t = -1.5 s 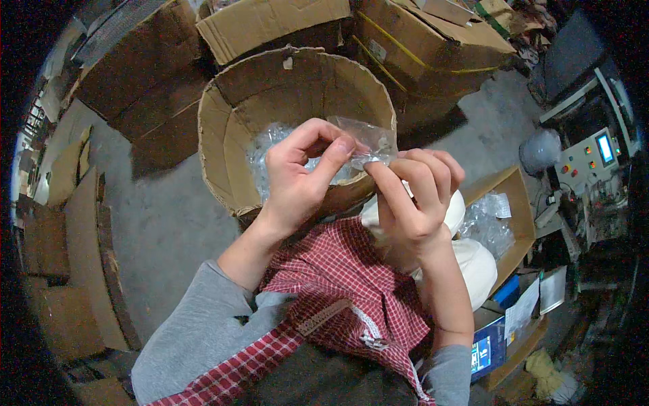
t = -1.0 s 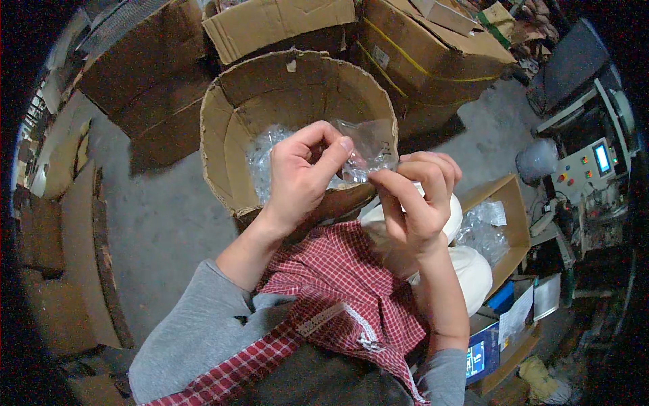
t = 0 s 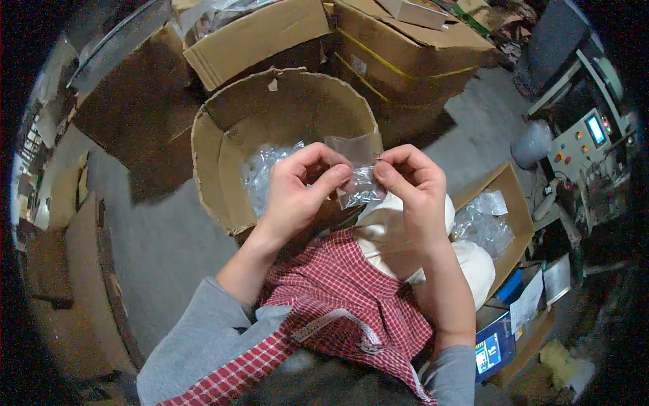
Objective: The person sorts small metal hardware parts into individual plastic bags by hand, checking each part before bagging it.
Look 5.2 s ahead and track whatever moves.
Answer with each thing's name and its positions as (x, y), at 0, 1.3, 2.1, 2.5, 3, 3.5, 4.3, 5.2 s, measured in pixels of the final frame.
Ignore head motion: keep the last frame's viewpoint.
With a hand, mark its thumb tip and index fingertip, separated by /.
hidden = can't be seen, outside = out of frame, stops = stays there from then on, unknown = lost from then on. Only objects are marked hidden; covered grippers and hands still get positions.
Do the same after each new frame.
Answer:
bunch of clear hardware bags: hidden hidden (481, 197) (484, 202) (483, 207) (485, 206) (478, 216) (485, 223)
left hand: (349, 170)/(347, 170) (484, 210)/(483, 207) (488, 196)/(490, 202) (489, 204)/(490, 203) (488, 210)/(488, 209) (494, 207)/(490, 207) (484, 209)/(484, 212) (493, 215)/(489, 222)
right hand: (381, 168)/(381, 164) (480, 232)/(481, 233) (502, 215)/(501, 211) (482, 225)/(481, 231) (508, 225)/(505, 220) (516, 242)/(514, 233) (478, 253)/(484, 253) (501, 235)/(511, 227)

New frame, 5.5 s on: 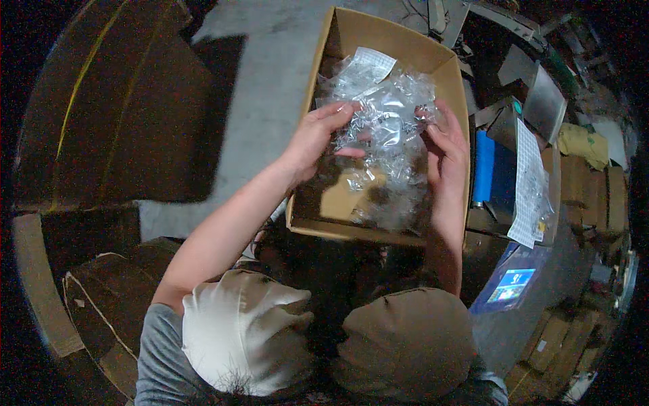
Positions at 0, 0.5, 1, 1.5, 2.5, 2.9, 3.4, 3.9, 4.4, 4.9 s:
bunch of clear hardware bags: (357, 126) (353, 121) (361, 146) (349, 124) (349, 130) (349, 135) (351, 142) (333, 121) (325, 117) (270, 113)
left hand: (350, 109)/(361, 111) (341, 102)/(357, 101) (371, 148)/(373, 139) (345, 122)/(356, 106) (355, 116)/(355, 111) (355, 119)/(358, 117) (355, 135)/(356, 124) (343, 120)/(339, 100) (325, 110)/(324, 91) (265, 104)/(263, 93)
right hand: (431, 126)/(434, 103) (427, 123)/(422, 109) (374, 138)/(366, 115) (372, 157)/(380, 143) (361, 162)/(363, 155) (368, 179)/(372, 176) (367, 149)/(360, 133) (329, 192)/(329, 186) (359, 171)/(360, 170) (372, 146)/(377, 133)

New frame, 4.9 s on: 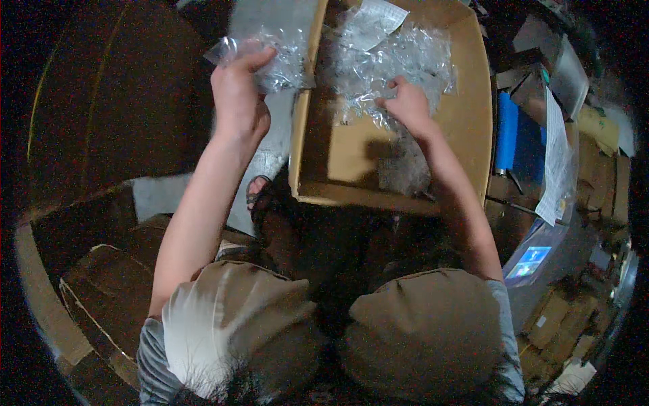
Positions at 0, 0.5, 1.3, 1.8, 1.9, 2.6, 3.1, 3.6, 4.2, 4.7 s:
bunch of clear hardware bags: (272, 61) (273, 63) (276, 60) (228, 32) (106, 64) hidden hidden hidden hidden hidden
clear bags of metal parts: hidden hidden (372, 102) (358, 106) (381, 78) hidden hidden hidden hidden hidden
bunch of clear hardware bags: hidden hidden hidden hidden hidden hidden hidden hidden (445, 123) (411, 99)
left hand: (266, 51)/(263, 40) (269, 54)/(268, 48) (272, 52)/(275, 49) (221, 24)/(220, 13) (94, 64)/(95, 42) unknown
right hand: (386, 102)/(391, 88) (393, 101)/(394, 102) (371, 92)/(368, 85) (363, 97)/(364, 89) (381, 45)/(387, 42) unknown

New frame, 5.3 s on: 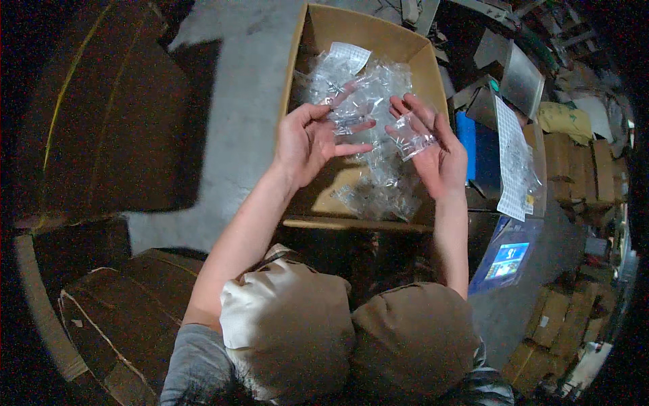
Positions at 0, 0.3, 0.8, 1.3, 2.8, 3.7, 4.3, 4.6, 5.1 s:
bunch of clear hardware bags: (375, 127) (373, 124) (329, 128) (329, 125) (265, 141) hidden hidden hidden hidden
bunch of clear hardware bags: hidden hidden hidden hidden hidden (387, 152) (357, 152) (358, 142) (331, 132)
left hand: (327, 105)/(358, 95) (336, 111)/(367, 100) (330, 123)/(336, 118) (347, 131)/(331, 117) (270, 140)/(284, 121) (144, 254)/(118, 195) (360, 157)/(368, 152) (362, 142)/(374, 131) (325, 118)/(339, 118)
right hand: (442, 113)/(409, 100) (426, 112)/(390, 97) (368, 163)/(384, 137) (392, 147)/(390, 144) (380, 108)/(369, 110) (380, 142)/(377, 141) (384, 139)/(369, 119) (371, 149)/(365, 111) (363, 172)/(367, 147)

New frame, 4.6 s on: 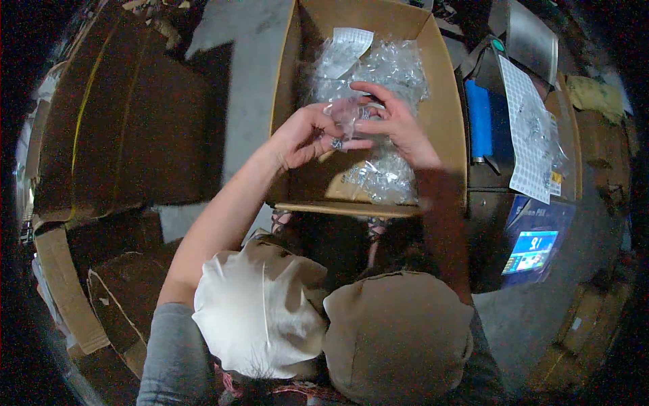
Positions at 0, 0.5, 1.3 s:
bunch of clear hardware bags: (347, 122) (326, 115) (346, 125)
left hand: (345, 121)/(363, 109) (318, 102)/(333, 101) (345, 103)/(347, 101)
right hand: (362, 128)/(355, 90) (380, 156)/(383, 130) (370, 117)/(357, 113)

